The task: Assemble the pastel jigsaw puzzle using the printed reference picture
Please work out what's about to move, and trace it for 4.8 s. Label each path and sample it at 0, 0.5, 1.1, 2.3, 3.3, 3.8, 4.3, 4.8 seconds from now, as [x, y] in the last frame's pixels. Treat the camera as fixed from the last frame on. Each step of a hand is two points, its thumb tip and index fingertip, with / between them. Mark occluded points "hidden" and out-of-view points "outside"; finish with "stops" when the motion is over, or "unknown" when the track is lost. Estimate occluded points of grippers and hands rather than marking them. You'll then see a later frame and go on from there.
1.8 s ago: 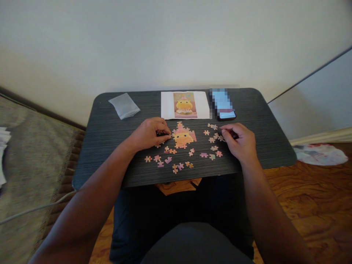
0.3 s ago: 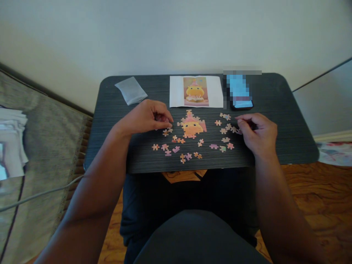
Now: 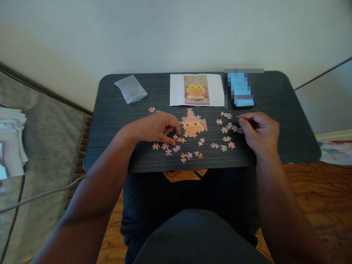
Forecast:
peach patterned puzzle piece: [175, 137] [176, 138] [176, 133] [175, 128] [172, 139] stops
orange puzzle piece: [181, 140] [181, 140] [181, 140] [181, 140] [181, 140] [182, 141] [181, 140] [180, 125]
left hand: [176, 142]/[179, 138] [174, 141]/[176, 137] [175, 135]/[177, 132] [172, 131]/[175, 129] [174, 137]/[178, 136] [179, 140]/[179, 142] [180, 139]/[179, 140] [179, 127]/[178, 127]

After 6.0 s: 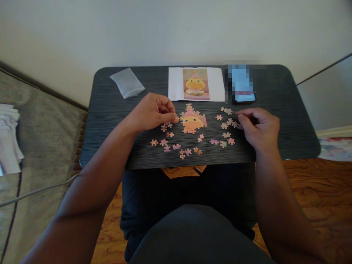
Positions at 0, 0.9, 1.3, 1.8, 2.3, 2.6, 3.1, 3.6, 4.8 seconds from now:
orange puzzle piece: [177, 119] [175, 130] stops
left hand: [178, 117]/[174, 118] [177, 128]/[177, 129] [170, 122]/[171, 123] [169, 121]/[168, 121] [169, 112]/[167, 113] [168, 111]/[167, 111] [164, 103]/[163, 104] [166, 115]/[169, 113] [170, 117]/[171, 116]
right hand: [240, 115]/[237, 115] [241, 116]/[238, 115] [241, 116]/[237, 115] [241, 116]/[237, 115] [236, 116]/[232, 117] [222, 119]/[220, 118] [217, 123]/[217, 122] [219, 121]/[217, 121] [212, 103]/[213, 104]

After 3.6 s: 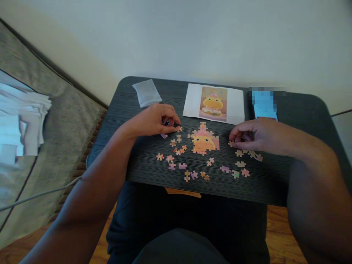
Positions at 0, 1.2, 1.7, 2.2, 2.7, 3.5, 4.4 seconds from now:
peach and pink puzzle piece: [179, 129] [182, 130] [189, 138] stops
left hand: [177, 130]/[181, 128] [181, 133]/[182, 132] [188, 140]/[191, 141] [188, 140]/[192, 142] stops
right hand: [234, 146]/[231, 144] [229, 126]/[230, 128] stops

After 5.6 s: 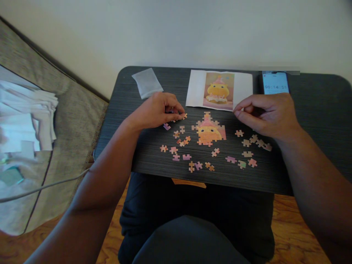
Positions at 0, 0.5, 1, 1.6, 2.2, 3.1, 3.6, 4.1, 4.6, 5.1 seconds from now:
pink puzzle piece: hidden [164, 115] [164, 115] [165, 114] [167, 115] [192, 127] [193, 126] [167, 114] [166, 119] hidden
left hand: [182, 117]/[184, 116] [165, 115]/[167, 113] [164, 119]/[163, 116] [165, 117]/[162, 113] [165, 117]/[164, 115] [193, 129]/[190, 128] [192, 127]/[191, 126] [165, 115]/[166, 114] [167, 118]/[166, 116] [176, 136]/[179, 134]
right hand: [236, 112]/[235, 114] [237, 112]/[233, 114] [236, 112]/[234, 115] [235, 114]/[235, 114] [235, 114]/[236, 114] [233, 116]/[234, 116] [230, 117]/[233, 118] [233, 117]/[233, 116] stops

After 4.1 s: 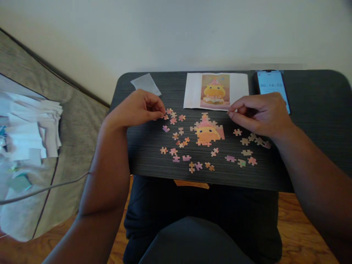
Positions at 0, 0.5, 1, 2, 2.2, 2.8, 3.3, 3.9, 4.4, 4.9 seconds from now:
peach and pink puzzle piece: [182, 117] [182, 117] [182, 117] [182, 117] [182, 117] [182, 117] [182, 118] [182, 120] [189, 126] [191, 130]
left hand: [164, 118]/[164, 117] [165, 121]/[165, 119] [174, 137]/[178, 136] [173, 150]/[178, 148] [174, 153]/[177, 150] [180, 125]/[178, 123] [182, 121]/[183, 119] [184, 122]/[181, 121] [189, 127]/[186, 125] [194, 132]/[192, 132]

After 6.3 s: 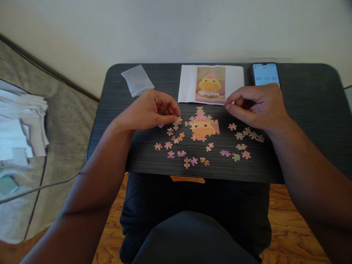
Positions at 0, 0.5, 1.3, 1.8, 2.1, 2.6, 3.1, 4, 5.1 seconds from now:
peach and pink puzzle piece: [179, 120] [174, 112] stops
left hand: [179, 122]/[180, 118] [177, 113]/[174, 112] [174, 107]/[173, 108] [179, 104]/[178, 107] [177, 101]/[175, 105] [176, 105]/[175, 106] stops
right hand: [225, 108]/[227, 108] [224, 109]/[226, 109] [247, 107]/[248, 112] [246, 111]/[247, 112] [242, 113]/[243, 113] [243, 116]/[243, 114] [242, 120]/[243, 116] [246, 112]/[245, 113] [241, 117]/[243, 117]

